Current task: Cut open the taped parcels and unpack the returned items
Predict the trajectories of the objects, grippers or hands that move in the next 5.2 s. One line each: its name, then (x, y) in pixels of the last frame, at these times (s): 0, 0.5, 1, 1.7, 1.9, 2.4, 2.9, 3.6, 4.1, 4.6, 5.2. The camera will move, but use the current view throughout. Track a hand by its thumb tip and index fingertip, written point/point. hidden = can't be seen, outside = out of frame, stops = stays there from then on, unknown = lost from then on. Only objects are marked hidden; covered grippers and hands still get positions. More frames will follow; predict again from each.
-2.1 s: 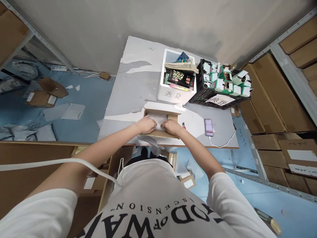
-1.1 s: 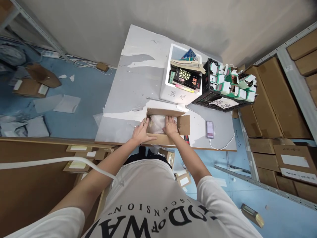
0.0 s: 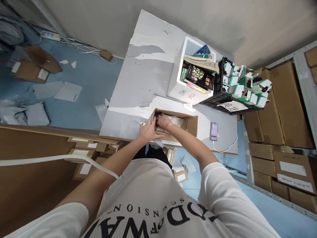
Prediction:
tan paperback book: hidden (175, 132) (200, 154) (195, 143) (198, 145) (195, 147) (199, 145) (196, 141) (195, 142) (194, 141) (200, 152)
white translucent wrapping sheets: (173, 122) (176, 132) (195, 147) (196, 137) (187, 136) (177, 133) (130, 111) (137, 117) stops
left hand: (164, 135)/(156, 117) (163, 132)/(155, 115) (169, 112)/(165, 105) (184, 133)/(180, 131) (183, 133)/(179, 133) (175, 131)/(171, 130) (121, 118)/(108, 117) (178, 148)/(178, 142) (182, 154)/(184, 151) (173, 147)/(170, 144) (176, 150)/(176, 148)
right hand: (159, 124)/(156, 124) (186, 132)/(182, 131) (210, 147)/(206, 145) (233, 147)/(235, 140) (201, 147)/(198, 140) (201, 146)/(195, 141) (206, 145)/(200, 140) (209, 143)/(200, 137) (217, 132)/(210, 128) (207, 125)/(202, 125) (213, 130)/(210, 117)

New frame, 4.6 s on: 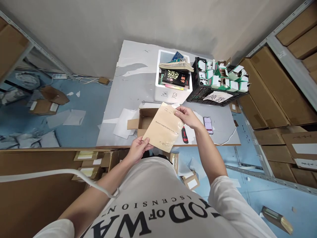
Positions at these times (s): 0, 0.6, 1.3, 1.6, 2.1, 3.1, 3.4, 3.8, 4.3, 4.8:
larger cardboard box with flaps: (147, 121) (147, 121) (147, 121) (147, 121) (147, 121) (147, 121) (147, 121) (156, 124) (160, 122) (159, 124)
tan paperback book: (163, 128) (167, 135) (162, 131) (163, 133) (161, 130) (179, 57) (166, 59) stops
left hand: (150, 139)/(151, 138) (153, 141)/(155, 140) (151, 143)/(153, 138) (151, 145)/(154, 141) (149, 143)/(152, 139) (129, 135)/(131, 134) (131, 138)/(130, 138) (143, 141)/(142, 134) (147, 137)/(143, 127) (146, 138)/(145, 134)
right hand: (174, 112)/(174, 114) (177, 114)/(175, 104) (171, 109)/(172, 118) (174, 111)/(174, 119) (175, 124)/(172, 123) (180, 56)/(179, 55) unknown

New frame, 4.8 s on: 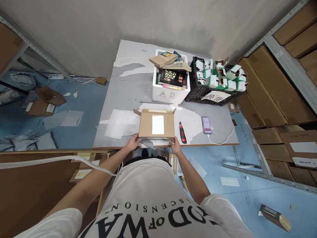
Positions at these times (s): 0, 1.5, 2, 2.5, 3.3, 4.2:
larger cardboard box with flaps: (157, 124) (157, 115) (157, 115) (157, 116) (159, 117) (161, 119)
white translucent wrapping sheets: (122, 124) (122, 124) (122, 124) (122, 124) (122, 124) (121, 115)
red and black utility knife: (182, 133) hidden (153, 113) (166, 115) (195, 116) hidden
left hand: (143, 139)/(143, 135) (152, 124)/(152, 119) (153, 130)/(150, 118) (153, 130)/(150, 118) (154, 130)/(152, 118) (123, 125)/(123, 122)

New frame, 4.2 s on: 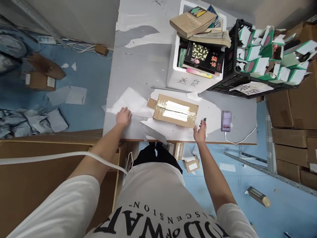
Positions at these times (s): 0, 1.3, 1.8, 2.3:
larger cardboard box with flaps: (175, 111) (208, 191) (193, 181) (193, 178)
white translucent wrapping sheets: (131, 105) hidden hidden (197, 173)

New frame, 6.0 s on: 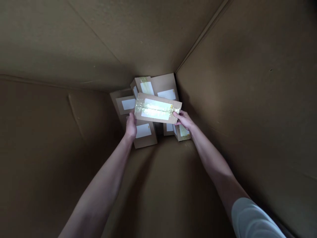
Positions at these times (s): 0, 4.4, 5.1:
small taped cardboard parcel: (158, 109) outside outside
right hand: (174, 112)/(172, 111) outside outside

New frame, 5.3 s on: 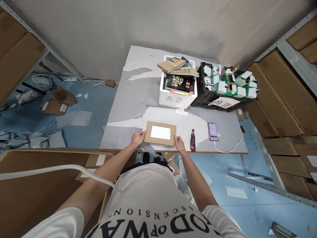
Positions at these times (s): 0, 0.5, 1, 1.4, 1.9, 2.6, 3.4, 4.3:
red and black utility knife: (193, 141) (193, 141) (193, 141) (193, 141) (193, 141) (193, 141) (193, 141) (179, 122)
left hand: (146, 132)/(146, 135) (147, 141)/(147, 139) (150, 131)/(147, 131) (149, 130)/(147, 131) (149, 135)/(150, 134) (150, 130)/(148, 137) (148, 136)/(147, 138) (157, 140)/(160, 137)
right hand: (176, 137)/(175, 140) (172, 145)/(174, 143) (176, 133)/(176, 137) (172, 143)/(175, 135) (174, 135)/(176, 133) unknown

